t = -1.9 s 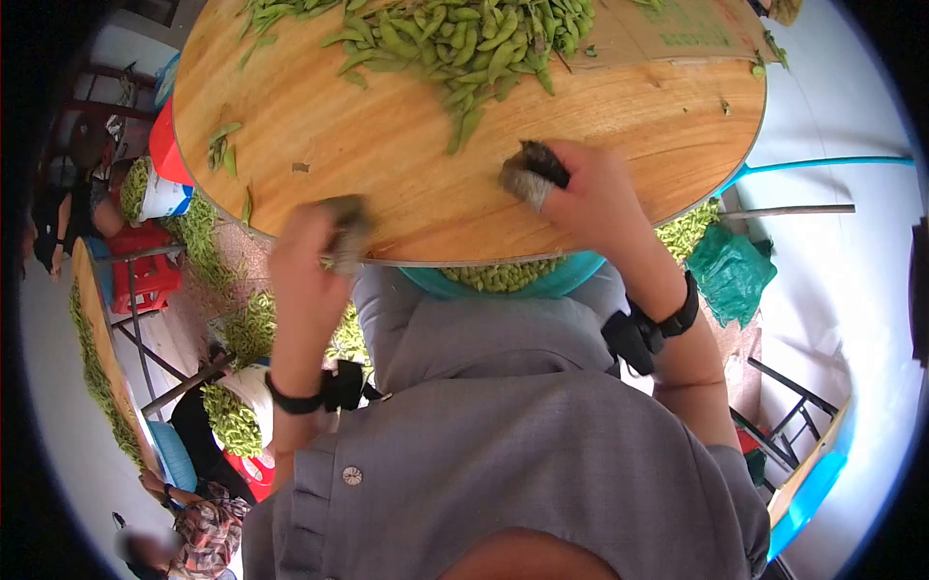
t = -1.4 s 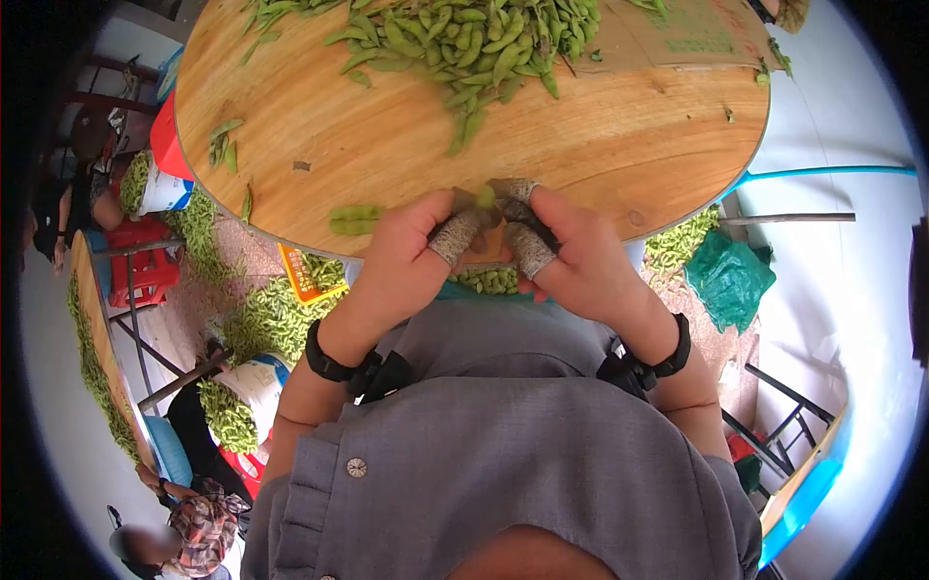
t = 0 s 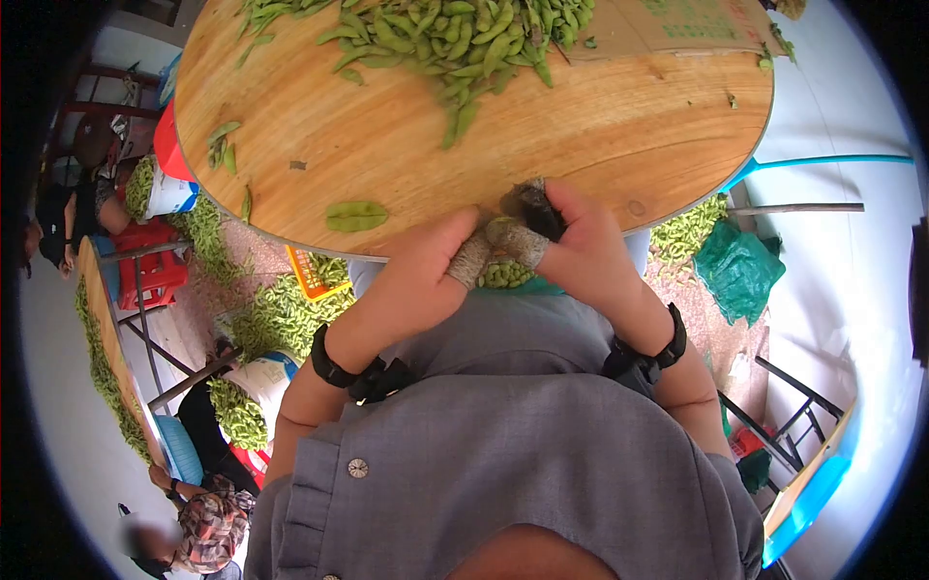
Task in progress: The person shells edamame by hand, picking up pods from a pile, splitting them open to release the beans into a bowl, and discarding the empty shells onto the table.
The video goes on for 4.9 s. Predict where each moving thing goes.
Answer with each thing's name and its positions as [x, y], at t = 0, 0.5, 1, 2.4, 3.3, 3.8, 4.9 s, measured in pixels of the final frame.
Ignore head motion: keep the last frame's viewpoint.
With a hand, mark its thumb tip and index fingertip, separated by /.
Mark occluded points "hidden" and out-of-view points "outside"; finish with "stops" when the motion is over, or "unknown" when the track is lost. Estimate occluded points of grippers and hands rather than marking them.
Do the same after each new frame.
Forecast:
small black-handled knife: [540, 212] [512, 179] [526, 145] [552, 275] [550, 272] [517, 221] [530, 229]
green edamame pod: [464, 117] [464, 117] [473, 171] [481, 204] [490, 189] [464, 226] hidden
green edamame pod: [450, 130] [450, 130] [450, 130] [450, 130] [450, 130] [450, 130] [471, 175]
left hand: [472, 265]/[481, 238] [337, 243]/[339, 208] [353, 230]/[343, 194] [450, 217]/[463, 225] [469, 226]/[466, 207] [445, 259]/[448, 235] [449, 203]/[466, 196]
right hand: [515, 234]/[511, 212] [513, 209]/[513, 186] [492, 162]/[505, 143] [511, 213]/[487, 210] [507, 213]/[495, 218] [520, 236]/[519, 212] [513, 213]/[491, 191]

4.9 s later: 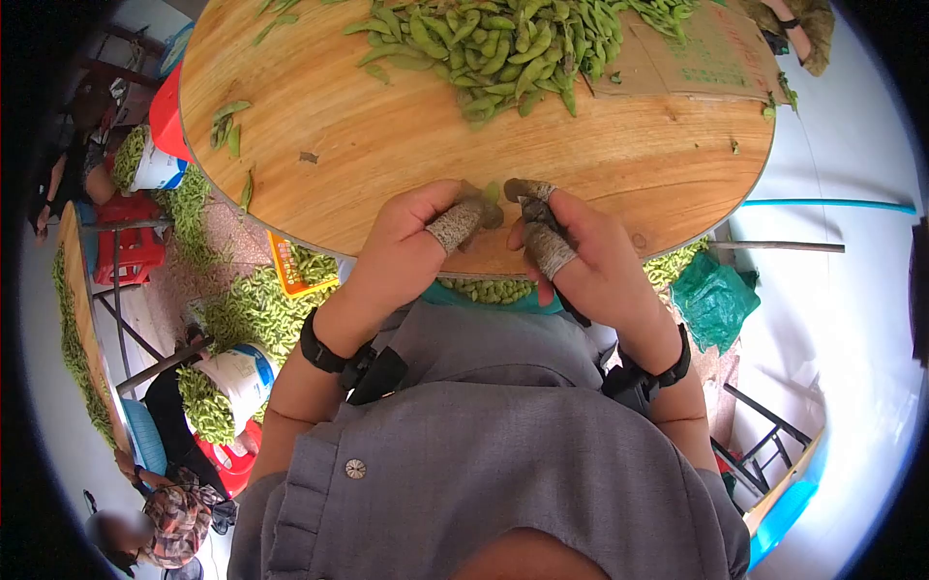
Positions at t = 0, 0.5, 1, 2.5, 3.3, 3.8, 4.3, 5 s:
small black-handled knife: [552, 254] [560, 263] [565, 291] [553, 202] [558, 224] [550, 226] [583, 297] [593, 312]
green edamame pod: [491, 193] [504, 205] [498, 227] hidden hidden hidden hidden hidden
green edamame pod: hidden hidden hidden [493, 166] [522, 197] [509, 203] [516, 220] [514, 223]
left hand: [477, 220]/[492, 214] [484, 228]/[490, 211] [475, 216]/[511, 233] [495, 210]/[509, 191] [495, 223]/[518, 213] [478, 243]/[493, 217] [488, 253]/[500, 236] [484, 220]/[501, 233]
right hand: [537, 237]/[516, 213] [537, 232]/[505, 191] [534, 244]/[507, 228] [526, 209]/[530, 197] [551, 235]/[528, 203] [550, 241]/[519, 195] [556, 251]/[519, 223] [563, 257]/[537, 232]

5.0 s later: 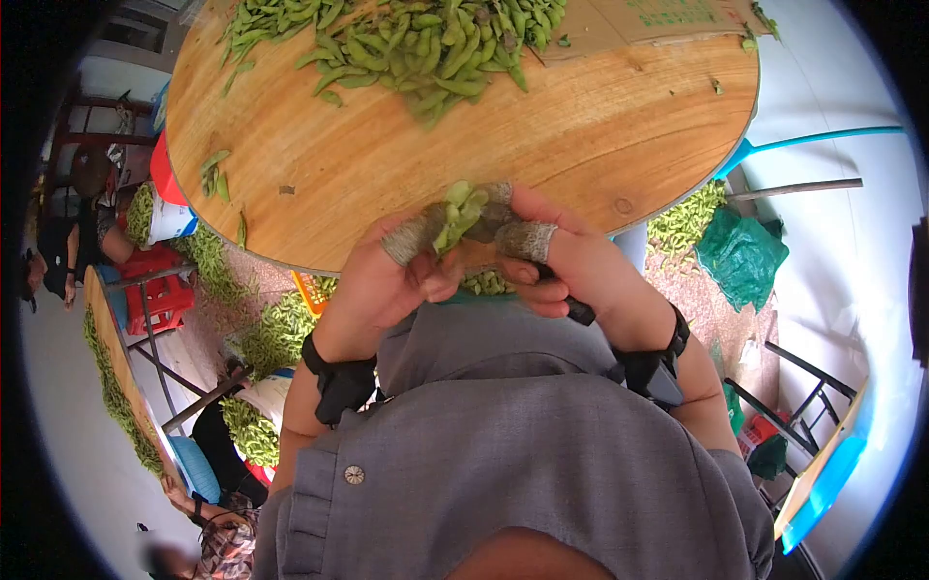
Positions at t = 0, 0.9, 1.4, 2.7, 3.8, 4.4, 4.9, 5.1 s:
small black-handled knife: [559, 293] [511, 252] [496, 238] [516, 213] [511, 196] [501, 212] [528, 272] [509, 234]
green edamame pod: [459, 216] [482, 303] [424, 192] hidden hidden hidden hidden hidden
green edamame pod: hidden hidden hidden [466, 214] [464, 208] [448, 195] [458, 204] [463, 213]
left hand: [428, 220]/[451, 229] [447, 315]/[456, 305] [404, 221]/[424, 219] [458, 239]/[455, 223] [435, 219]/[432, 193] [440, 227]/[458, 217] [430, 222]/[452, 217] [427, 222]/[453, 224]
right hand: [516, 241]/[485, 221] [505, 288]/[491, 275] [517, 251]/[499, 219] [485, 236]/[482, 209] [490, 213]/[487, 185] [503, 239]/[472, 193] [492, 237]/[457, 219] [491, 240]/[473, 222]

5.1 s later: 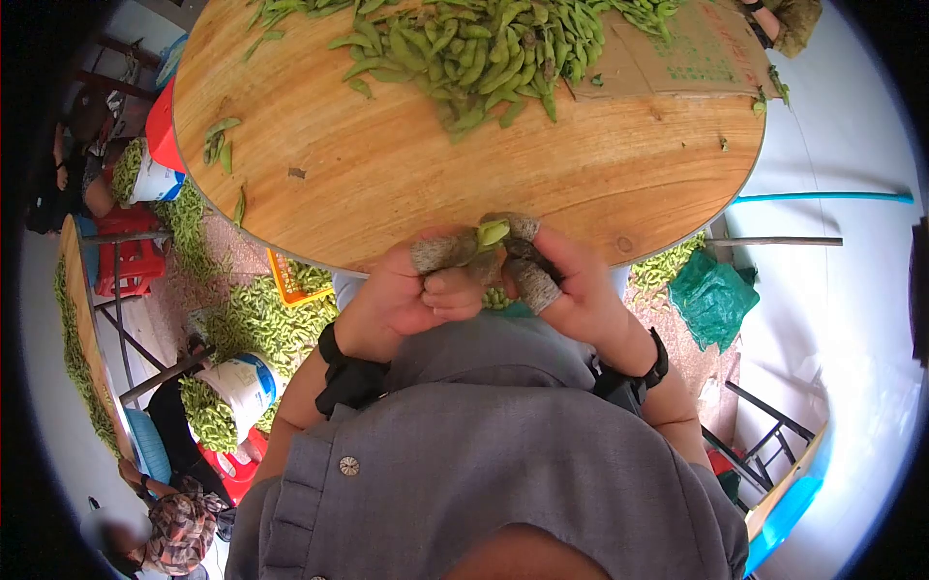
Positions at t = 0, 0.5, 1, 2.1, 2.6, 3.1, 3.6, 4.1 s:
small black-handled knife: [533, 258] [528, 247] [489, 176] [516, 231] [514, 237] [554, 312] [561, 286] [541, 236]
green edamame pod: [492, 232] [492, 260] [292, 266] hidden hidden hidden hidden hidden
green edamame pod: hidden hidden hidden [463, 200] [475, 224] [483, 237] [486, 234] [495, 255]
left hand: [456, 234]/[483, 241] [461, 258]/[487, 270] [294, 296]/[293, 289] [460, 231]/[471, 216] [460, 255]/[459, 241] [455, 253]/[486, 251] [467, 276]/[478, 240] [469, 262]/[484, 275]
right hand: [514, 261]/[499, 242] [490, 276]/[497, 253] [475, 208]/[472, 178] [511, 255]/[483, 218] [501, 249]/[477, 214] [516, 256]/[482, 242] [520, 236]/[507, 228] [501, 259]/[498, 236]

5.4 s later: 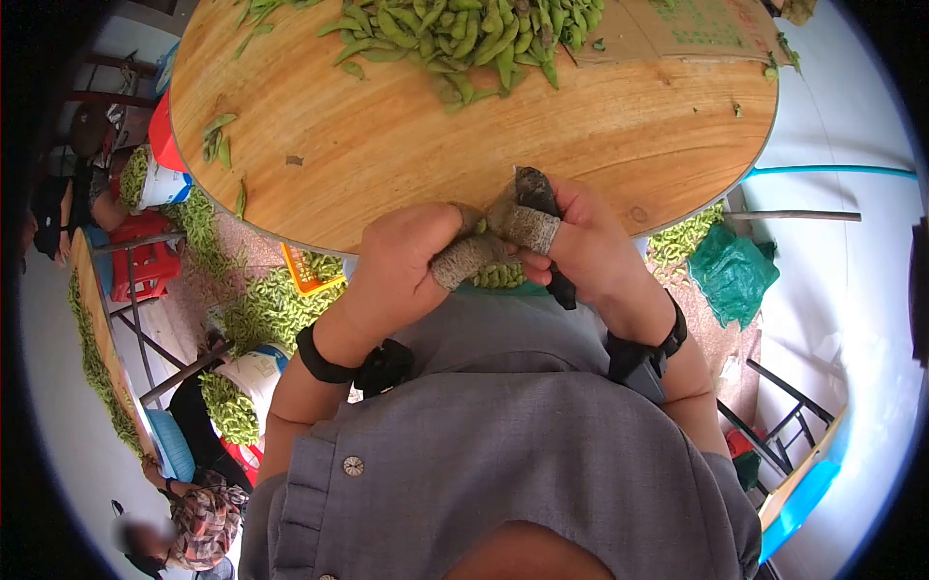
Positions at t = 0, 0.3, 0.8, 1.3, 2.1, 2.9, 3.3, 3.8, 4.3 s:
small black-handled knife: [546, 232] [553, 230] [517, 220] [543, 220] [543, 220] [507, 277] [437, 96] [455, 124] [506, 198]
green edamame pod: [480, 226] [480, 230] [479, 209] [499, 248] [466, 278] [404, 279] hidden hidden hidden
left hand: [487, 245]/[476, 222] [449, 207]/[479, 213] [462, 250]/[475, 226] [480, 268]/[485, 258] [442, 231]/[479, 233] [380, 252]/[400, 252] [264, 285]/[253, 282] [364, 163]/[364, 123] [434, 209]/[442, 196]
right hand: [503, 212]/[499, 224] [511, 218]/[503, 221] [508, 227]/[506, 197] [519, 252]/[519, 224] [494, 238]/[487, 228] [510, 284]/[492, 262] [452, 110]/[449, 85] [460, 140]/[464, 114] [507, 221]/[480, 193]

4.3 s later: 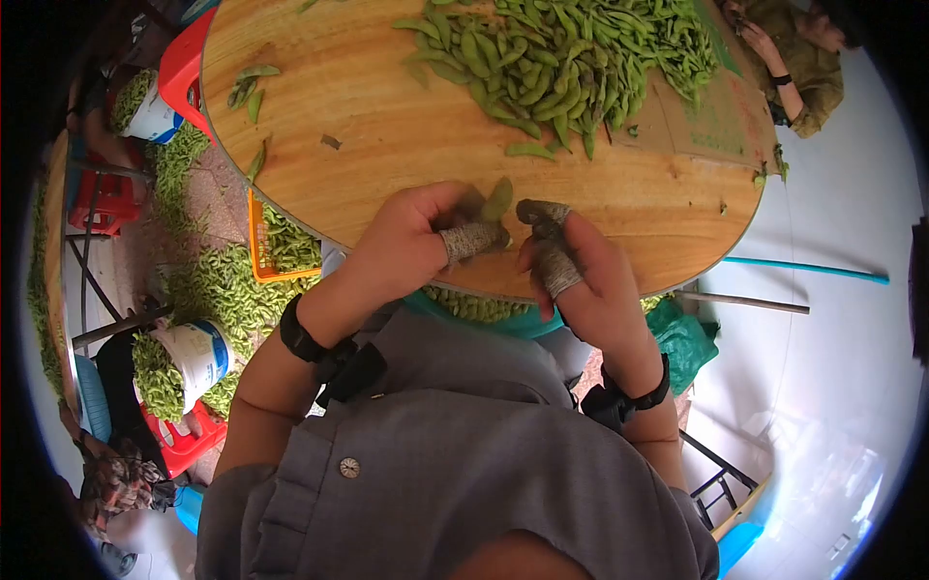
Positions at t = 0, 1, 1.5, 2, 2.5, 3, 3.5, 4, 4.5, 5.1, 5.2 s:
small black-handled knife: [552, 246] [571, 331] [576, 332] [551, 254] [508, 306] [525, 167] [548, 251] [542, 257] [555, 331] [545, 280] [525, 279]
green edamame pod: [498, 200] [526, 252] [522, 237] [510, 253] [248, 196] hidden hidden hidden hidden hidden hidden
green edamame pod: [530, 151] [530, 151] [530, 151] [530, 151] [530, 151] [501, 183] [470, 217] [486, 227] [484, 250] [500, 294] hidden
left hand: [488, 238]/[493, 228] [479, 268]/[482, 254] [494, 243]/[505, 260] [465, 289]/[495, 261] [263, 226]/[255, 200] [364, 208]/[354, 173] [484, 247]/[498, 244] [485, 260]/[496, 254] [478, 263]/[488, 270] [494, 277]/[510, 299] [501, 276]/[507, 290]
right hand: [548, 266]/[528, 236] [550, 284]/[527, 257] [551, 275]/[528, 264] [535, 274]/[550, 255] [509, 304]/[507, 282] [521, 177]/[538, 166] [530, 247]/[518, 223] [529, 269]/[506, 236] [522, 274]/[493, 245] [515, 306]/[530, 281] [517, 295]/[533, 276]

